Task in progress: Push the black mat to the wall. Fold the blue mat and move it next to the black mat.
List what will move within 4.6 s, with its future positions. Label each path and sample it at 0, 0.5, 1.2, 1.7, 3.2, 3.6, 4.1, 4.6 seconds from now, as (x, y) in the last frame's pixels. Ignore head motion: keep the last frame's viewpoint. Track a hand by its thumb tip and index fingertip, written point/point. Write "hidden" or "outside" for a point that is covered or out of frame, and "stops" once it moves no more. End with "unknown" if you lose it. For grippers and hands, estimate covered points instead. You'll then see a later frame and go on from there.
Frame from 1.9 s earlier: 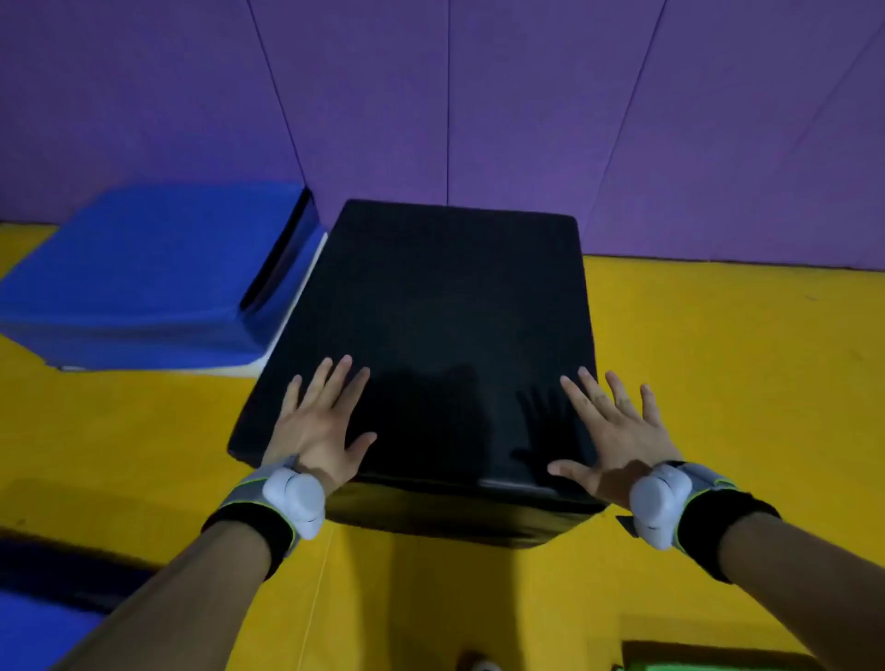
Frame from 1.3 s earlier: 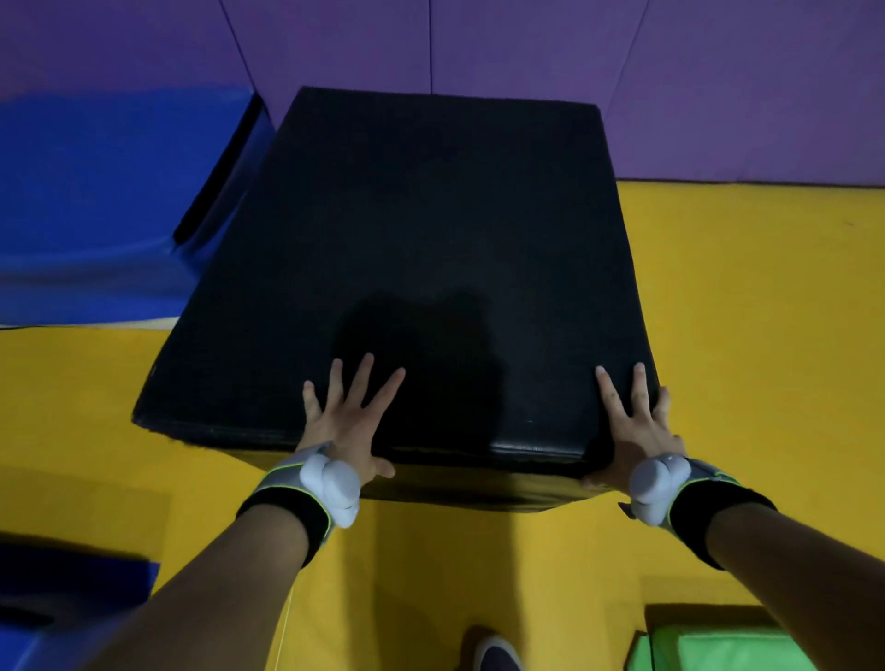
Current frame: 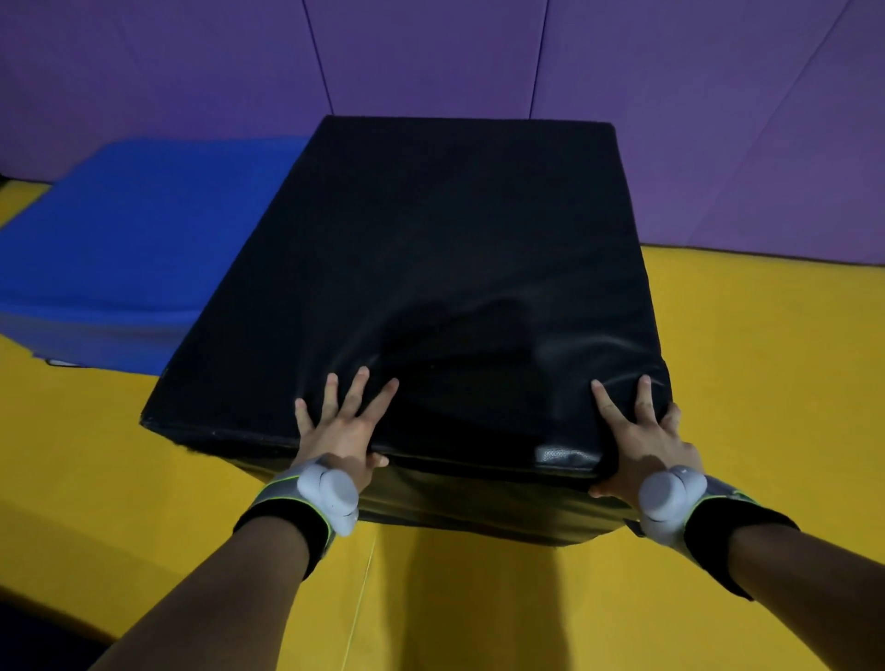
black padded box mat: (440, 297) (389, 216) (375, 160) (369, 138) (111, 64) stops
left hand: (374, 446)/(389, 371) (356, 351)/(363, 280) (278, 300)/(287, 217) (283, 291)/(296, 209) outside outside outside unknown
right hand: (584, 484)/(590, 371) (514, 347)/(523, 281) (448, 298)/(440, 228) (438, 304)/(438, 212) outside/(43, 111) outside outside outside

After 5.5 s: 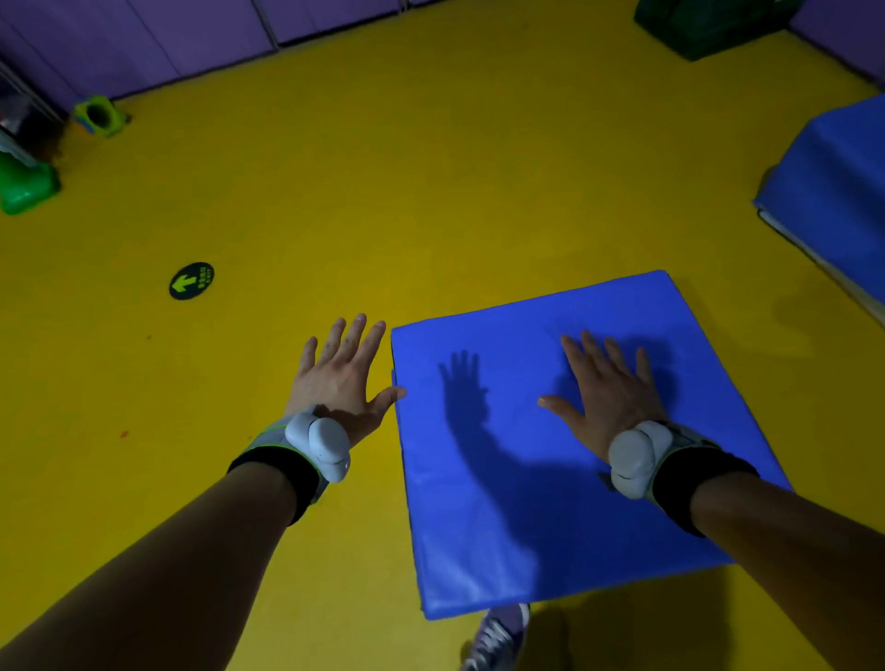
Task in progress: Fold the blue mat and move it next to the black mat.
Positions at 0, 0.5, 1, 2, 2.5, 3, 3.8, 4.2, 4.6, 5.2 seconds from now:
blue mat marked 02: (567, 436) (567, 436) (567, 436) (546, 434) (558, 428) (517, 423) (553, 416) (605, 398) (612, 390) (785, 286)
left hand: (405, 385)/(378, 316) (391, 319)/(398, 269) (392, 352)/(421, 317) (390, 399)/(408, 392) (409, 383)/(420, 387) (463, 290)/(458, 282) (604, 214)/(589, 213) (711, 171)/(672, 180) (723, 146)/(673, 159) outside
right hand: (542, 395)/(567, 332) (496, 357)/(536, 322) (464, 424)/(497, 420) (407, 534)/(430, 534) (434, 529)/(442, 525) (532, 525)/(538, 524) (771, 429)/(755, 471) outside/(869, 432) outside unknown

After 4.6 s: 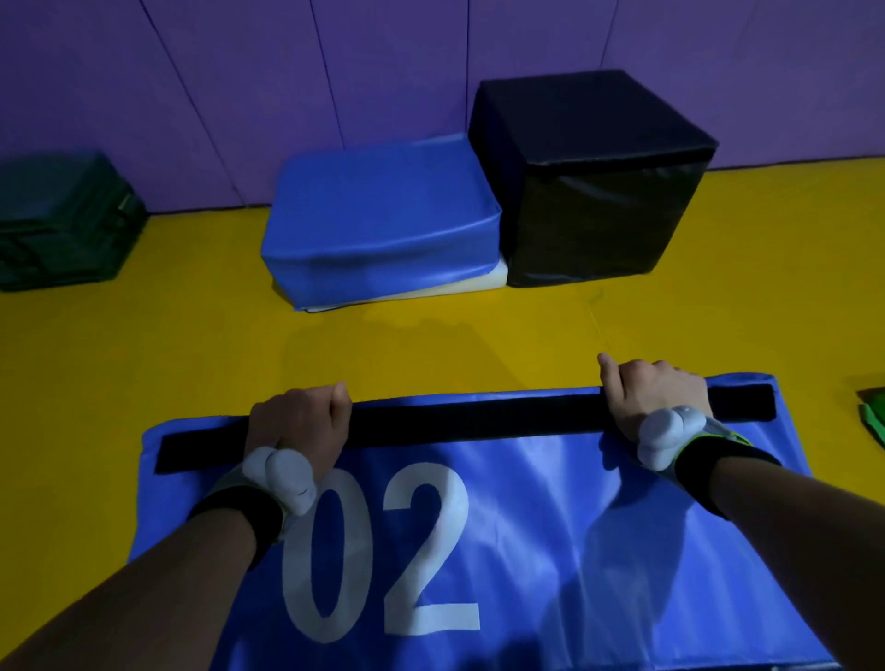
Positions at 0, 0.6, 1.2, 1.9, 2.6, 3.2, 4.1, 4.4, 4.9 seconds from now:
blue mat marked 02: (470, 533) (471, 348) (365, 25) outside outside outside (359, 38) (362, 65) (377, 114)
left hand: (338, 384)/(325, 431) (191, 105)/(176, 192) outside outside outside outside outside outside (331, 106)/(324, 122)
right hand: (598, 355)/(631, 402) (665, 35)/(697, 117) outside outside outside outside outside outside (434, 101)/(444, 113)

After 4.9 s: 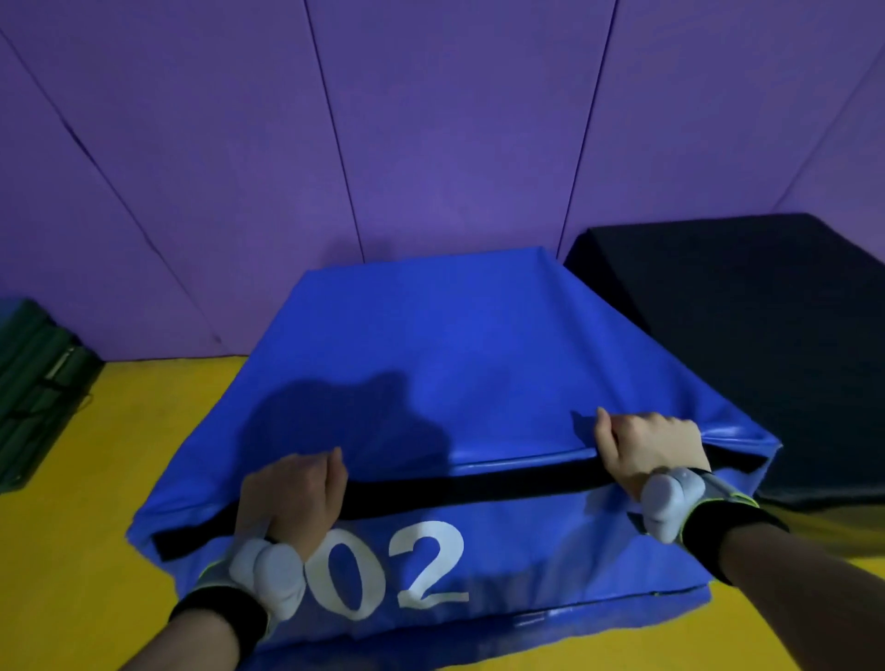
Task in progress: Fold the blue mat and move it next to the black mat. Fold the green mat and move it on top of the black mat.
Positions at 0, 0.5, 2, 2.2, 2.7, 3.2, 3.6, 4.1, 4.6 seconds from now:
blue mat marked 02: (449, 422) (427, 367) (479, 339) (477, 344) (507, 337) (535, 329) (539, 326) (614, 298) (614, 298)
left hand: (341, 451)/(319, 497) (341, 478)/(326, 481) (568, 426)/(537, 360) (568, 424)/(538, 358) (598, 421)/(566, 353) (621, 414)/(586, 354) (636, 401)/(594, 346) (827, 330)/(763, 276) outside
right hand: (593, 414)/(620, 448) (520, 441)/(535, 453) (589, 373)/(614, 385) (577, 366)/(589, 373) (609, 366)/(610, 367) (630, 359)/(644, 363) (683, 382)/(681, 345) outside outside

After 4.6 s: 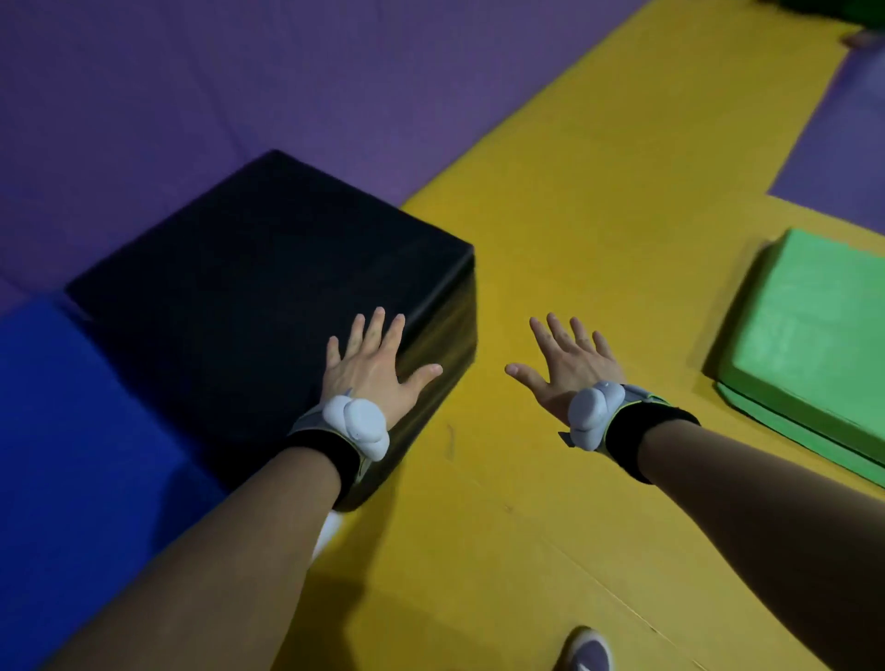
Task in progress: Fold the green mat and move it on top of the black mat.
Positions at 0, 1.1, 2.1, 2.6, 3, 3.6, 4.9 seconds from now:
left hand: (451, 359)/(413, 308) outside outside outside outside outside outside
right hand: (524, 366)/(547, 315) outside outside outside outside outside outside

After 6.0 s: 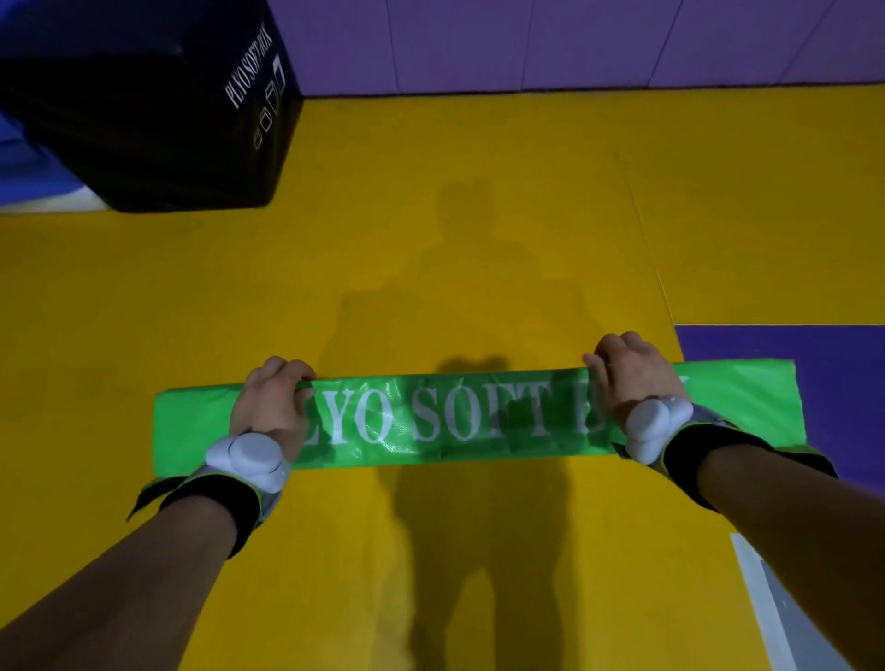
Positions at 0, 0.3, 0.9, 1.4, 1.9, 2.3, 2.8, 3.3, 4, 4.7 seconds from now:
green plyo soft mat: (477, 415) (479, 370) (471, 322) (462, 295) (387, 169) (226, 49) outside outside outside outside
left hand: (301, 382)/(307, 374) (323, 315)/(314, 317) (349, 220)/(335, 244) (322, 175)/(303, 203) outside/(127, 16) outside outside outside outside outside
right hand: (584, 358)/(603, 363) (559, 292)/(586, 305) (542, 209)/(554, 234) (535, 168)/(555, 195) outside outside outside outside outside outside

